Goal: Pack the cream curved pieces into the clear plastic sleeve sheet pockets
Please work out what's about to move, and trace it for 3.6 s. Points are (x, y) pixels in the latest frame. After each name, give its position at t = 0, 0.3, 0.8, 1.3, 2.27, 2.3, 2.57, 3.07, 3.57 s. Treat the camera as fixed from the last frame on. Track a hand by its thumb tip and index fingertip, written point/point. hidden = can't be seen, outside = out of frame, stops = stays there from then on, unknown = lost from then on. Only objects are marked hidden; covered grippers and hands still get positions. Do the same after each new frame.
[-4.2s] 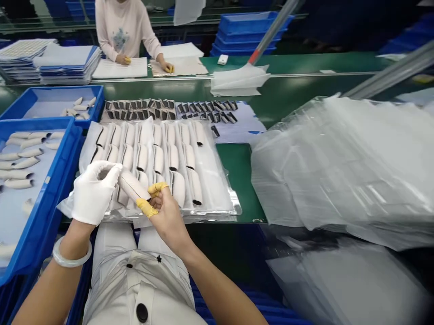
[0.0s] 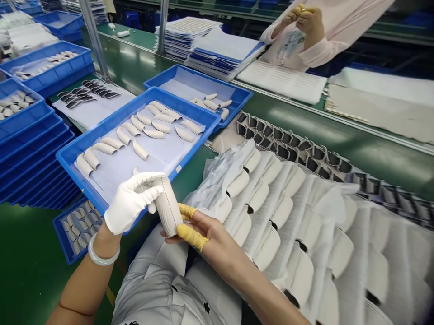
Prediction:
cream curved ribbed piece: (167, 207) (181, 228) (207, 238) (215, 257) (217, 255) (218, 256) (214, 248) (220, 255) (235, 295)
left hand: (160, 186)/(161, 177) (184, 200)/(178, 193) (212, 247)/(196, 189) (212, 210)/(208, 209) (216, 208)/(219, 213) (215, 208)/(220, 213) (211, 215)/(215, 204) (210, 215)/(216, 212) (228, 235)/(239, 239)
right hand: (176, 224)/(166, 207) (184, 247)/(177, 226) (227, 289)/(200, 244) (221, 312)/(198, 245) (226, 293)/(193, 239) (226, 296)/(192, 240) (213, 277)/(197, 250) (215, 281)/(197, 254) (238, 284)/(226, 287)

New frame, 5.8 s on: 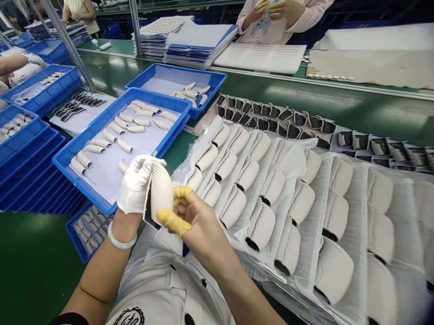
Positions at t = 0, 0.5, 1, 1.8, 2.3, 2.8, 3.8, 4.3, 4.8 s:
cream curved ribbed piece: (159, 195) (149, 203) (167, 206) (173, 202) (179, 206) (184, 208) (192, 208) (187, 207) (189, 211)
right hand: (154, 209)/(164, 205) (153, 222)/(149, 203) (181, 202)/(175, 217) (173, 216)/(165, 201) (184, 216)/(174, 199) (192, 218)/(176, 196) (207, 204)/(181, 220) (204, 204)/(179, 215) (195, 209)/(180, 211)

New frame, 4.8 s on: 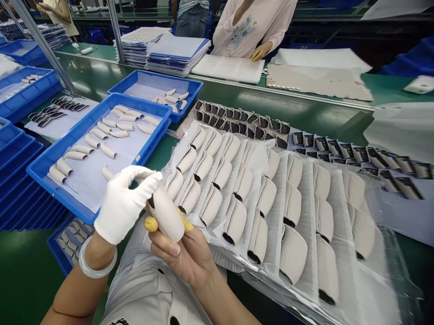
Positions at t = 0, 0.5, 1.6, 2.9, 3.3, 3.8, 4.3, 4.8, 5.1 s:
cream curved ribbed piece: (165, 212) (162, 210) (161, 210) (162, 207) (170, 202) (188, 204) (301, 238) (342, 288) (334, 279)
left hand: (159, 174)/(155, 177) (156, 172)/(154, 174) (157, 168)/(151, 178) (164, 178)/(162, 173) (176, 171)/(166, 179) (195, 174)/(185, 178) (344, 218)/(327, 214) (380, 272)/(359, 265) (386, 275)/(357, 259)
right hand: (171, 210)/(156, 213) (167, 206)/(151, 208) (165, 207)/(150, 210) (159, 215)/(159, 216) (212, 213)/(197, 219) (234, 222)/(229, 229) (374, 297)/(394, 304) outside outside

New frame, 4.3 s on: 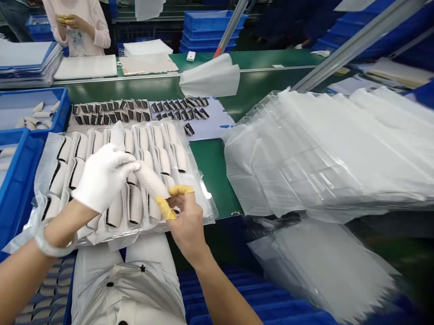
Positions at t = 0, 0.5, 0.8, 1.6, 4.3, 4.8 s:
cream curved ribbed piece: (152, 182) (194, 190) (194, 188) (195, 192) stops
clear ridged plastic sleeve sheet: (336, 149) (336, 149) (336, 149) outside hidden outside
left hand: (136, 164)/(134, 166) (185, 174)/(181, 176) (186, 174)/(179, 173) (181, 172)/(177, 175) unknown
right hand: (159, 199)/(169, 194) (207, 207)/(201, 198) (199, 209)/(190, 205) (378, 184)/(392, 180) unknown

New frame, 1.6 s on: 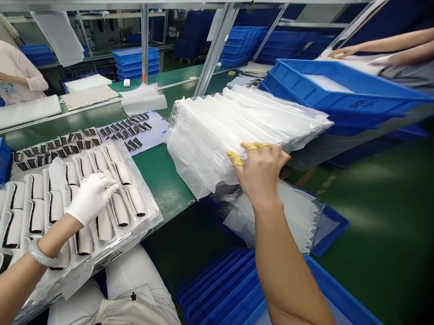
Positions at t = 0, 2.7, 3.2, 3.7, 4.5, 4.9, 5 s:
clear ridged plastic sleeve sheet: (251, 122) hidden (289, 59) (255, 122) (285, 75) hidden hidden

